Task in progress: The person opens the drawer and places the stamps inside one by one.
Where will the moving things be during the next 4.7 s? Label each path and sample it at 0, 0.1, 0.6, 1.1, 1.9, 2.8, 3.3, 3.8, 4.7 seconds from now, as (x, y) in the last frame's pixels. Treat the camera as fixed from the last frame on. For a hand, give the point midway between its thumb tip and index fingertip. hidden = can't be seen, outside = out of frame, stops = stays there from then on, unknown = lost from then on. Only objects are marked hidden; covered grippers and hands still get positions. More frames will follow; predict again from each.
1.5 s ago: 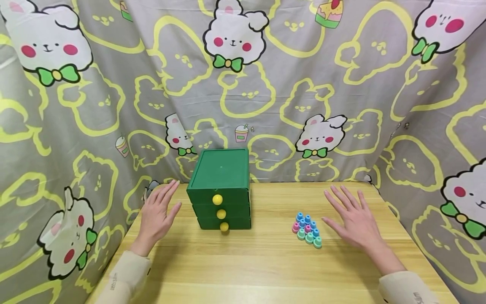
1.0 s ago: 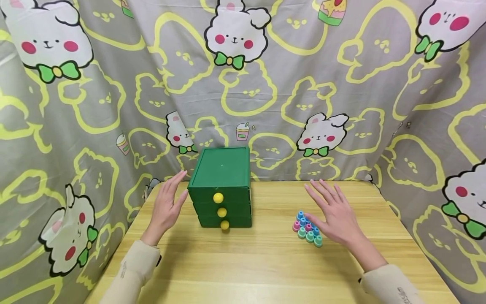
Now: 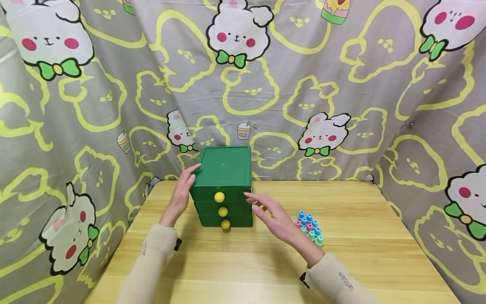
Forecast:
right hand: (249, 201) (245, 202) (232, 200) (224, 197) (216, 196) (216, 197) (217, 198) (215, 202) (213, 212)

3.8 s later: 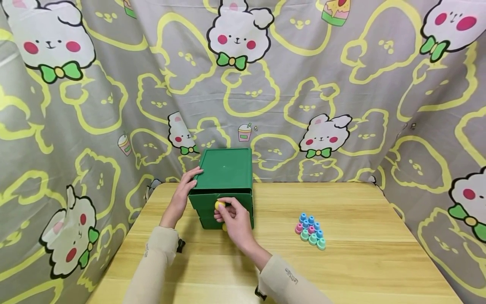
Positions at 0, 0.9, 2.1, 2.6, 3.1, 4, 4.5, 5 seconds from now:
green drawer with yellow knob: (219, 198) (219, 203) (218, 208) (218, 210) (218, 211) (229, 204) stops
green drawer cabinet: (224, 180) (224, 180) (224, 180) (224, 180) (224, 180) (234, 174) stops
right hand: (216, 205) (214, 214) (212, 225) (211, 230) (211, 233) (224, 223) (227, 223) (227, 228)

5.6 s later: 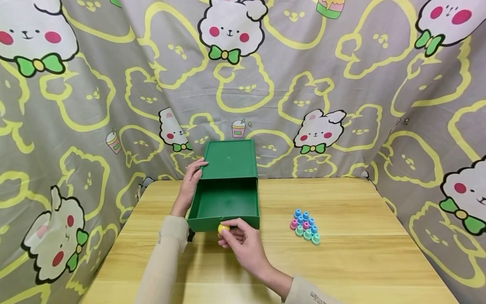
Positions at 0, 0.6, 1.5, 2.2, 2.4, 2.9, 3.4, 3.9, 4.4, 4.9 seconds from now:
right hand: (221, 230) (221, 232) (225, 237) (291, 223) (304, 219) (322, 216) (320, 229) (313, 241) (311, 244) (314, 240)

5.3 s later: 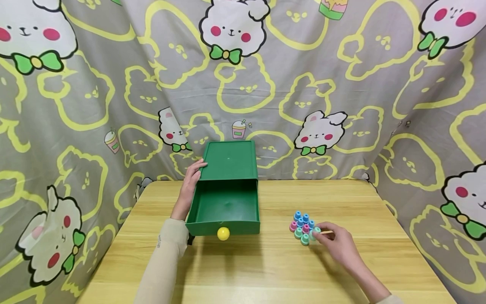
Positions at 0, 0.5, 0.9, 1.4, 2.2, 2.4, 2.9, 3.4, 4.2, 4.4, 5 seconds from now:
mint green stamp: (315, 233) (312, 222) (305, 213) (285, 199) (249, 187) (241, 186) (226, 186) (214, 187) (210, 193) stops
right hand: (315, 232) (311, 221) (304, 213) (284, 199) (247, 187) (239, 185) (223, 185) (210, 186) (206, 192) (207, 193) (209, 195)

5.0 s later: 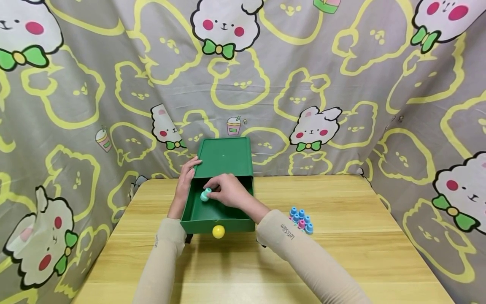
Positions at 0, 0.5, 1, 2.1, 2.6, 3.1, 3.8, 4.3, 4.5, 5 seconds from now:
right hand: (204, 193) (204, 195) (203, 196) (202, 199) (203, 196) (212, 193) (258, 189) (282, 205) (290, 211) (301, 224)

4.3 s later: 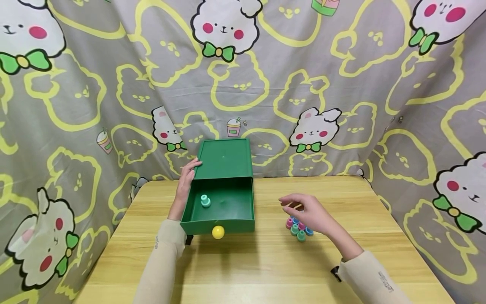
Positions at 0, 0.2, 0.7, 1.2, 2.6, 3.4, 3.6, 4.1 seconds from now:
mint green stamp: (301, 235) (301, 235) (301, 235) (301, 235) (300, 236) (297, 223) (296, 217) (294, 205)
right hand: (282, 206) (290, 212) (301, 225) (302, 233) (301, 235) (300, 224) (299, 217) (298, 205)

